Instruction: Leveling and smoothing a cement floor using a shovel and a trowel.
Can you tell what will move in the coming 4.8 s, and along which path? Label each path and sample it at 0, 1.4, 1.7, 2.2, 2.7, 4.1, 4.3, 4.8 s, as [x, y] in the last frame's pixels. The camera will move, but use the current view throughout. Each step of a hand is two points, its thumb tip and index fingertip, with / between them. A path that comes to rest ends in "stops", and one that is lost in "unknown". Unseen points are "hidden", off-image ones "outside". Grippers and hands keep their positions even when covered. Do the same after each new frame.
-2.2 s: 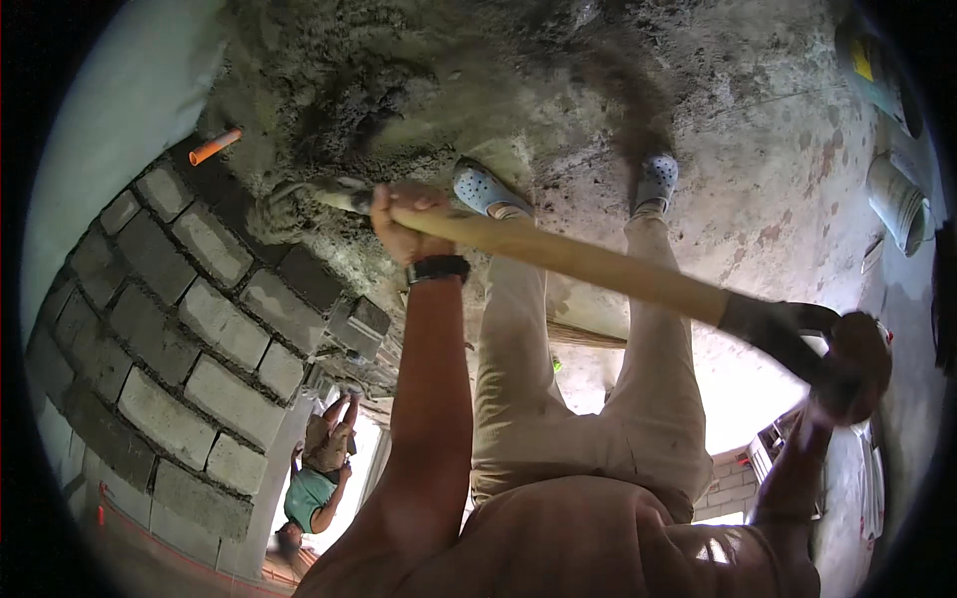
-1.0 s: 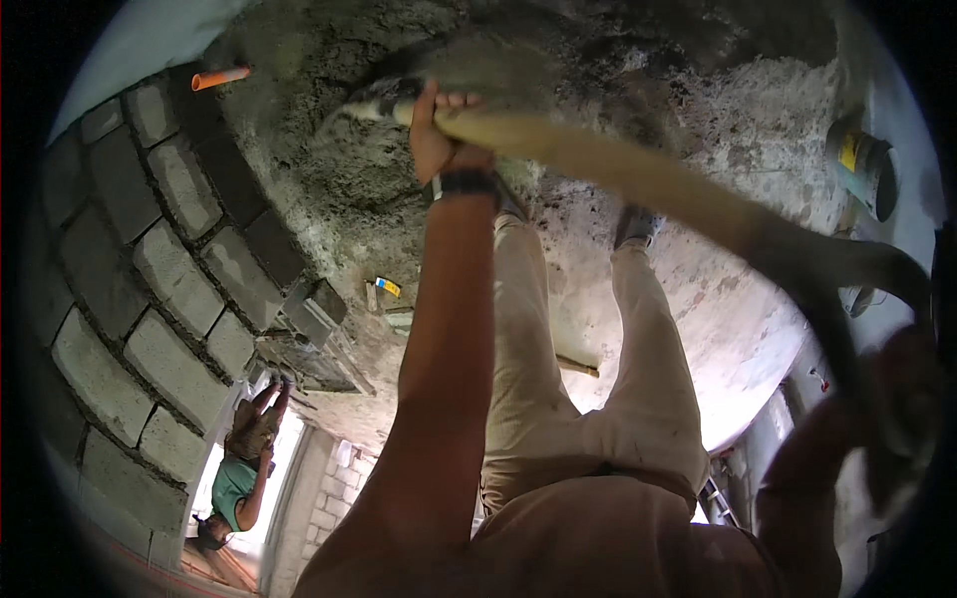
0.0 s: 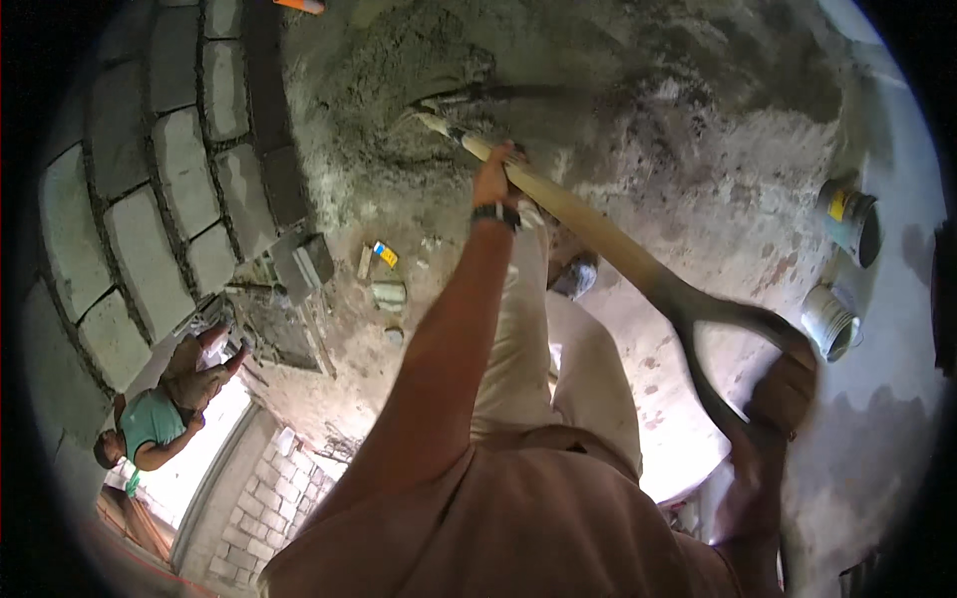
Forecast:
wooden-handled shovel: [576, 217] [482, 313] [492, 264] [585, 308] [516, 250] [543, 199] [527, 234] [549, 309]
left hand: [504, 142]/[507, 147] [460, 260]/[459, 264] [466, 209]/[466, 215] [571, 249]/[572, 257] [488, 186]/[487, 192] [521, 149]/[522, 155] [488, 169]/[486, 175] [523, 247]/[527, 256]
right hand: [750, 415]/[767, 405] [617, 394]/[603, 400] [605, 348]/[601, 371] [697, 455]/[685, 457] [654, 358]/[644, 366] [707, 334]/[695, 343] [666, 346]/[654, 353] [693, 426]/[685, 431]

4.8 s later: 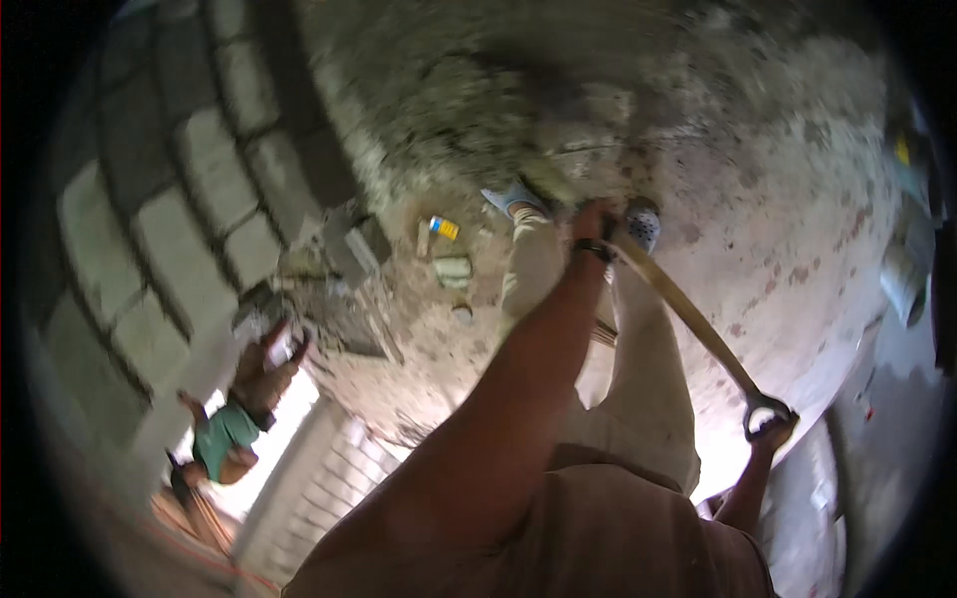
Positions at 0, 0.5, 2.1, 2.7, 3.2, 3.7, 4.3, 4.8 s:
wooden-handled shovel: [650, 272] [668, 322] [368, 388] [593, 293] [734, 318] [596, 191] [660, 260] [572, 306]
left hand: [619, 197]/[624, 209] [622, 281]/[623, 287] [353, 365]/[360, 363] [511, 226]/[514, 234] [726, 262]/[723, 269] [539, 135]/[544, 139] [619, 206]/[622, 215] [527, 274]/[531, 274]
right hand: [797, 417]/[787, 422] [870, 438]/[860, 440] [425, 424]/[437, 406] [806, 375]/[795, 388] [823, 541]/[800, 553] [756, 284]/[745, 291] [847, 405]/[834, 415] [825, 364]/[811, 376]

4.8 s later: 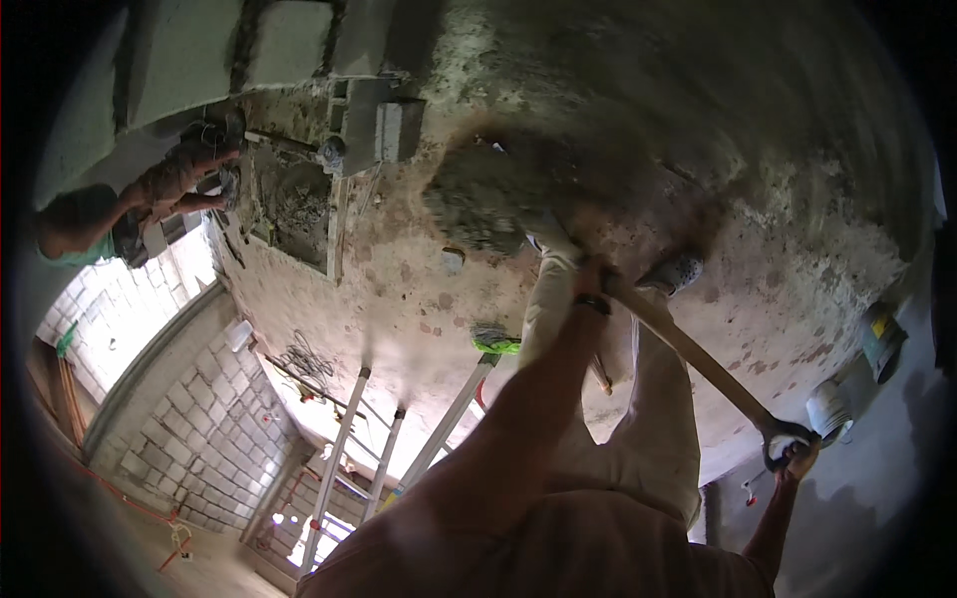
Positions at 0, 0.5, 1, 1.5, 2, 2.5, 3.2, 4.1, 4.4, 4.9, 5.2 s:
wooden-handled shovel: [643, 308] [365, 257] [538, 250] [852, 367] [860, 394] [884, 394] hidden hidden hidden hidden hidden
left hand: [609, 253]/[608, 255] [323, 232]/[331, 236] [345, 425]/[383, 398] [344, 295]/[337, 289] [842, 116]/[802, 96] [866, 179]/[857, 183] unknown
right hand: [818, 436]/[805, 441] [397, 371]/[404, 363] unknown

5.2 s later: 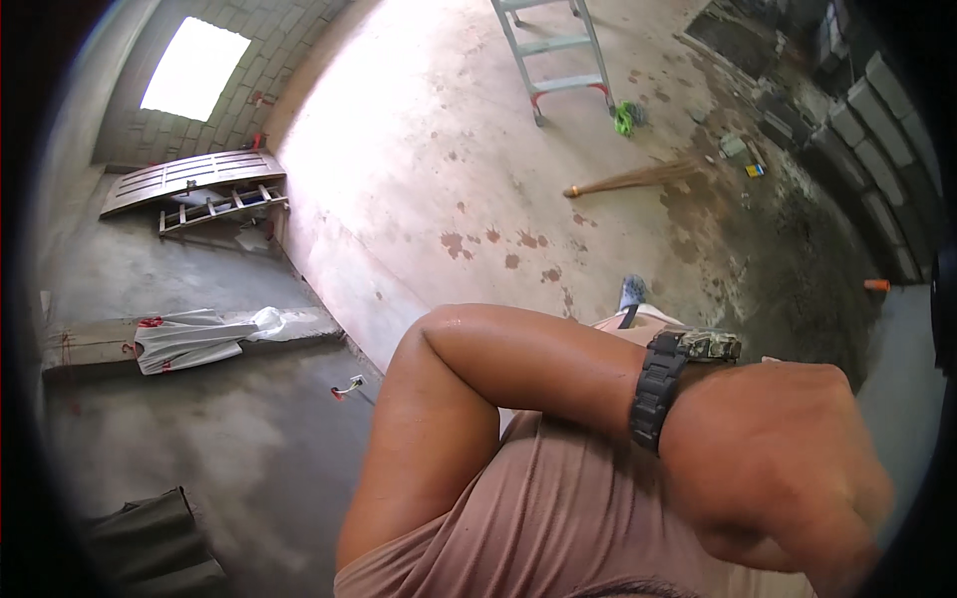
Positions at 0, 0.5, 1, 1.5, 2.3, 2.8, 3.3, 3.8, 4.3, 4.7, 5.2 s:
left hand: outside/[823, 565] [528, 242]/[528, 225] [529, 137]/[530, 141] [628, 119]/[628, 120] [562, 283]/[570, 279] [583, 317]/[590, 312] [637, 471]/[641, 466] [669, 477]/[678, 466] [637, 523]/[646, 515] [605, 456]/[611, 453] [516, 399]/[521, 400]
right hand: [767, 355]/[768, 356] [789, 247]/[786, 248] [691, 371]/[687, 377] [503, 367]/[501, 368] [350, 316]/[354, 313] [389, 389]/[393, 389] [427, 410]/[428, 401] [461, 532]/[458, 529] [453, 540]/[450, 536] [370, 459]/[370, 448] [364, 478]/[363, 472]

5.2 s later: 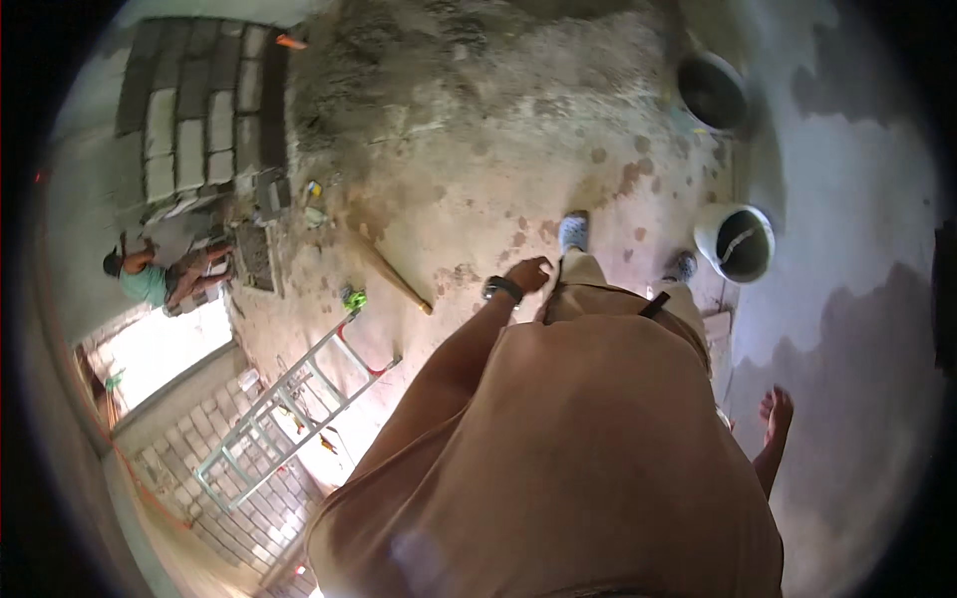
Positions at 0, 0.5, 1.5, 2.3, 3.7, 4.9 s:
metal hand trowel: hidden hidden [762, 281] [477, 278] [280, 165] [302, 206]
left hand: [545, 273]/[548, 265] [636, 356]/[624, 317] [644, 357]/[620, 333] [474, 348]/[480, 352] [284, 244]/[288, 247] [314, 256]/[312, 265]
right hand: [776, 383]/[771, 386] [751, 277]/[748, 281] [770, 293]/[770, 290] [508, 296]/[523, 278] [272, 166]/[286, 154] [303, 197]/[311, 191]

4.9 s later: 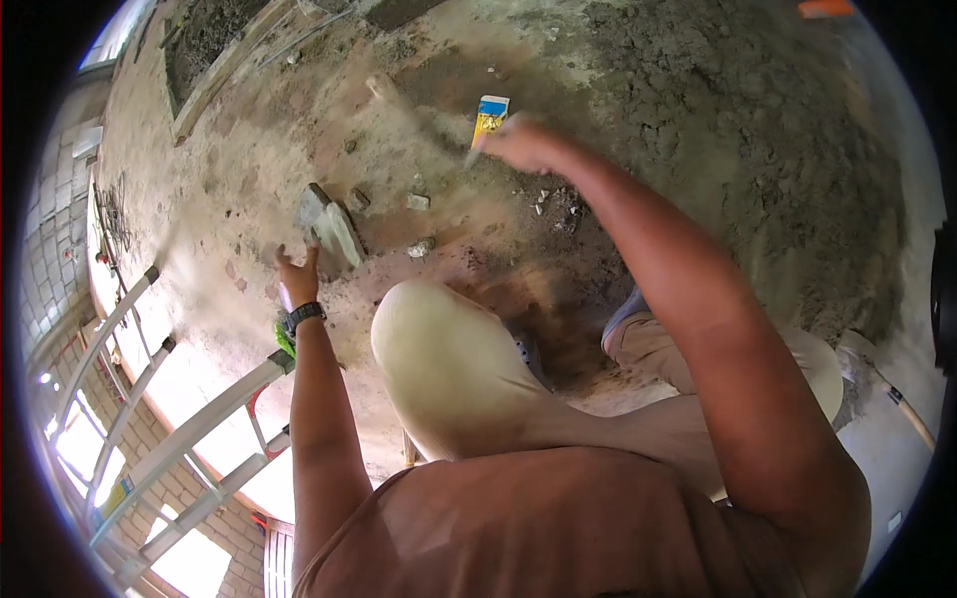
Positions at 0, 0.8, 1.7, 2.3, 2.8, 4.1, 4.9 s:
metal hand trowel: [441, 138] [440, 228] [420, 197] [366, 127] [522, 104] [636, 185] [685, 235]
yellow and blue packet: [489, 121] [381, 183] [380, 177] [361, 213] stops
small wood scrap: [389, 96] [331, 172] stops
broken concrete block piece: [338, 235] [336, 241] [329, 240] [319, 247] [319, 247] [319, 247] hidden
left hand: [314, 239]/[288, 238] [318, 210]/[296, 217] [328, 196]/[310, 195] [329, 198]/[308, 198] [326, 205]/[302, 207] [331, 200]/[307, 201] [371, 220]/[365, 198]
right hand: [480, 142]/[505, 147] [472, 227]/[494, 217] [440, 198]/[461, 199] [385, 139]/[409, 147] [533, 115]/[541, 121] [656, 205]/[662, 209] [699, 252]/[693, 246]

